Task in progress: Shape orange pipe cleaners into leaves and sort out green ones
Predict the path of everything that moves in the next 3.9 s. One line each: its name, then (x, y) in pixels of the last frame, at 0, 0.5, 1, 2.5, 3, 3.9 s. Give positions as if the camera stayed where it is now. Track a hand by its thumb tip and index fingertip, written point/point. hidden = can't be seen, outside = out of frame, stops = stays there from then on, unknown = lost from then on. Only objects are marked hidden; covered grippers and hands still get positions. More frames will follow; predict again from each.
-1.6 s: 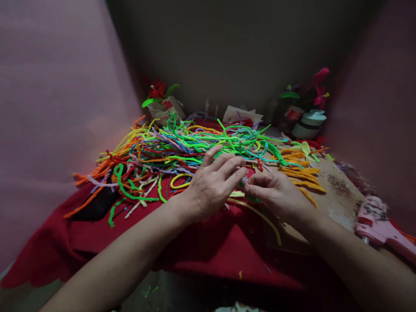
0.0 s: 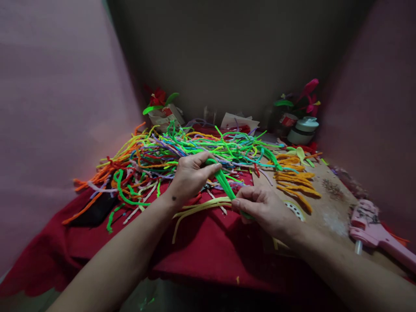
green pipe cleaner leaf: (224, 183) (241, 161) (265, 159) hidden hidden (258, 152)
left hand: (221, 166)/(218, 170) (201, 151)/(202, 161) (194, 149)/(195, 157) (191, 161)/(197, 159) (192, 164)/(197, 162) (192, 169)/(196, 167)
right hand: (231, 203)/(240, 212) (246, 179)/(252, 191) (272, 159)/(275, 161) (229, 136)/(226, 136) (208, 131)/(204, 133) (182, 153)/(177, 154)

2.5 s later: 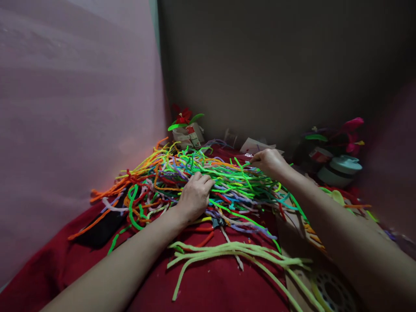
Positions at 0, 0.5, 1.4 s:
left hand: (209, 187)/(215, 185) (210, 191)/(215, 188) (209, 197)/(212, 193)
right hand: (253, 165)/(249, 164) (234, 160)/(229, 161) (201, 175)/(195, 176)

